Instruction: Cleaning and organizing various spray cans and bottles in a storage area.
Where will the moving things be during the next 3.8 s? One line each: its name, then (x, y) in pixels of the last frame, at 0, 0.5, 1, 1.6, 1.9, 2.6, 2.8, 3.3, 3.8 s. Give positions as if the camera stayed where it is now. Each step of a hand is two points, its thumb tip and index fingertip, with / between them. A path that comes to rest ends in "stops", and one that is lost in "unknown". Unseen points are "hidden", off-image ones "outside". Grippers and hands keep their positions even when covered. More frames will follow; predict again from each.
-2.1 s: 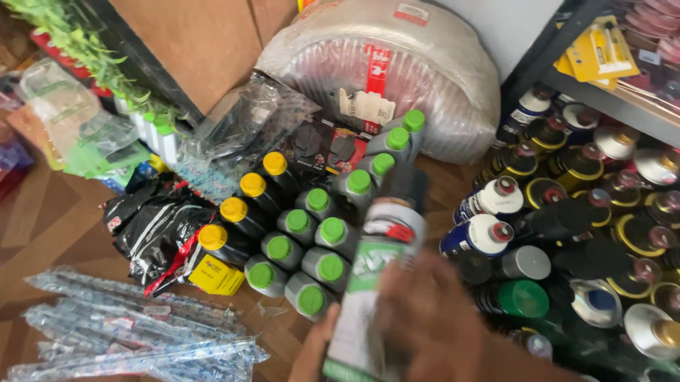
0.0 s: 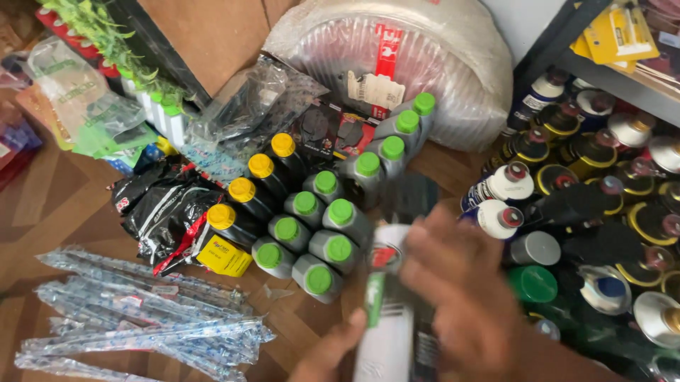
white and green CVT cleaner spray can: (395, 284) (413, 316) (410, 277) (391, 271) (415, 262) (433, 286) (433, 276) (433, 286) (429, 279)
dark gray cleaning rag: hidden hidden hidden (448, 223) (373, 302) (498, 188) (425, 260) (463, 197) (483, 192)
right hand: (437, 309)/(415, 271) (441, 304)/(408, 276) (446, 322)/(408, 274) (470, 225)/(448, 202) (402, 337)/(382, 299) (510, 226)/(498, 193) (441, 303)/(427, 270) (471, 243)/(462, 210) (484, 210)/(472, 185)

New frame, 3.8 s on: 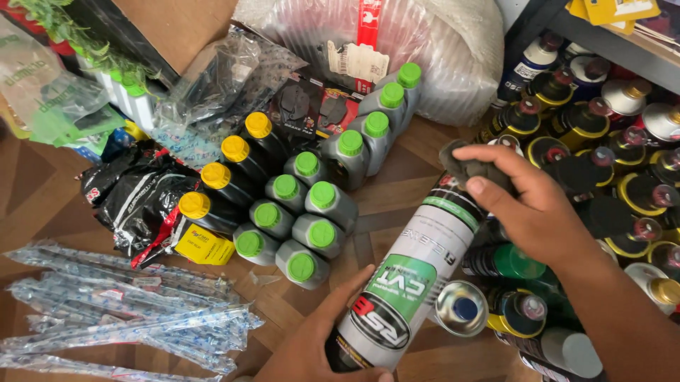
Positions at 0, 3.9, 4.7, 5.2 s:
white and green CVT cleaner spray can: (409, 271) (464, 99) stops
black Premium Cleaner spray can: hidden (583, 321) (391, 266) (395, 251)
dark gray cleaning rag: (471, 167) hidden hidden (386, 354)
left hand: (390, 377)/(371, 268) (432, 362)/(449, 288) (354, 288)/(403, 291) (342, 299)/(381, 281)
right hand: (472, 187)/(459, 160) outside/(659, 173) (435, 294)/(420, 249) (397, 378)/(384, 361)

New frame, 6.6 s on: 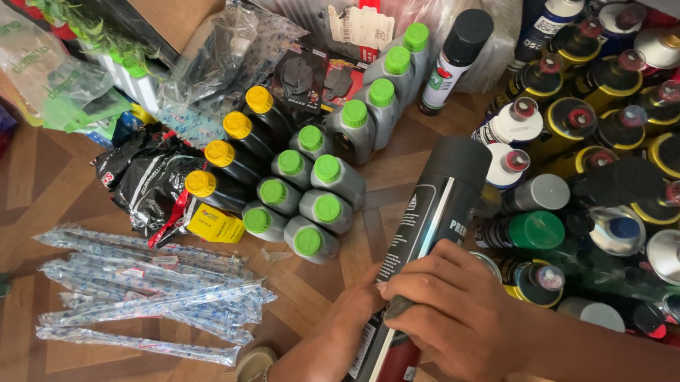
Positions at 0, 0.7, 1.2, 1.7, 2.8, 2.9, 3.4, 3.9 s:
black Premium Cleaner spray can: (425, 255) (404, 241) (392, 268) (417, 257) (426, 248) (425, 246) (427, 227) (437, 175)
dark gray cleaning rag: (399, 310) (398, 323) (487, 174) hidden (532, 152) (529, 148) (517, 125) (519, 109)
left hand: (382, 325)/(400, 286) (367, 276)/(393, 264) (336, 284)/(370, 299) (334, 296)/(352, 286) (373, 264)/(409, 278) (371, 258)/(410, 268) (417, 315)/(386, 239) (392, 301)/(363, 218)
right hand: (400, 325)/(400, 316) (406, 335)/(401, 327) (500, 182)/(479, 125) (473, 267)/(464, 195) (491, 157)/(483, 113) (481, 155)/(477, 114) (475, 126)/(482, 101) (467, 127)/(490, 80)

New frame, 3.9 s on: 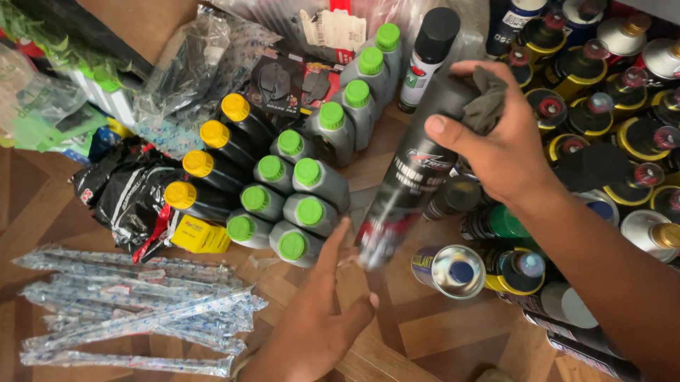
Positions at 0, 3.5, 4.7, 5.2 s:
black Premium Cleaner spray can: (414, 172) (469, 74) stops
dark gray cleaning rag: (484, 103) (534, 110) hidden (433, 197)
left hand: (376, 300)/(344, 220) (428, 381)/(434, 366) (425, 362)/(415, 290) (380, 300)/(417, 313)
right hand: (436, 123)/(455, 76) (530, 132)/(548, 104) unknown

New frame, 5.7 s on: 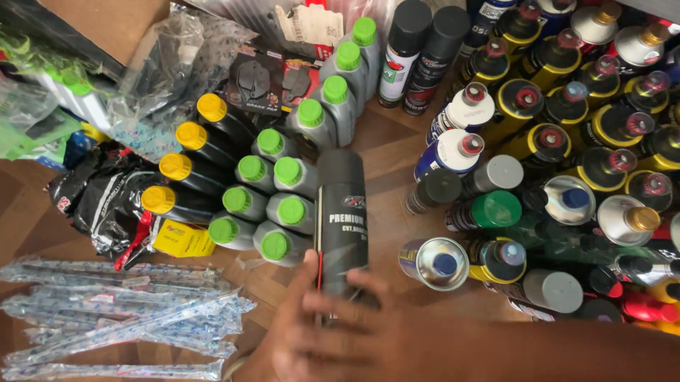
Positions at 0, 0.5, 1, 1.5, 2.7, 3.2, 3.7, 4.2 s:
black Premium Cleaner spray can with red straw: (342, 255) (385, 289) (355, 279) (351, 268) (372, 270) (369, 270) (375, 262) (379, 246)
dark gray cleaning rag: (356, 302) (418, 187) (367, 291) (354, 330) (428, 167) (418, 164) (422, 151) (431, 139)
left hand: (305, 268)/(343, 279) (351, 287)/(390, 307) (328, 258)/(369, 273) (315, 255)/(361, 274) (333, 252)/(390, 282) (327, 246)/(384, 269) (331, 247)/(388, 269) (338, 252)/(371, 273)
right hand: (353, 378)/(308, 352) (398, 222)/(389, 169) (375, 310)/(348, 242) (364, 349)/(327, 312) (399, 185)/(371, 167) (394, 175)/(388, 159) (398, 160)/(397, 145) (404, 148)/(402, 131)

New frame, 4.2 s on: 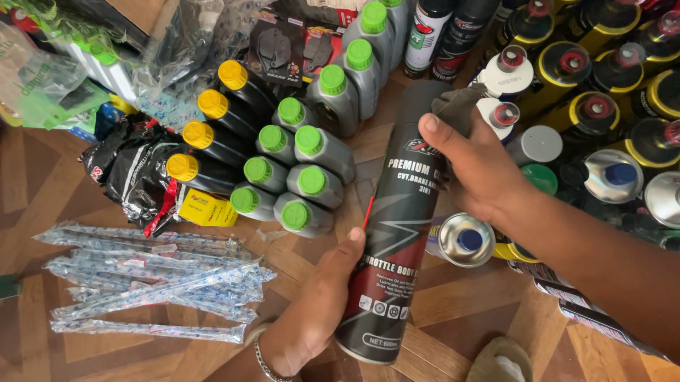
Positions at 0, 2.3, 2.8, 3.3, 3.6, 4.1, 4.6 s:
black Premium Cleaner spray can with red straw: (398, 225) (423, 44) (404, 32) stops
dark gray cleaning rag: (459, 110) (428, 52) (608, 34) (585, 110) (561, 121) (570, 121) (607, 93)
short white and green spray can with black cap: (455, 161) (455, 161) (455, 161) (455, 161) (455, 161) (455, 161) (427, 158)
right hand: (429, 120)/(427, 102) (422, 54)/outside (598, 46)/(613, 18) (588, 120)/(585, 91) (561, 129)/(560, 101) (560, 125)/(566, 92) (583, 94)/(599, 54)

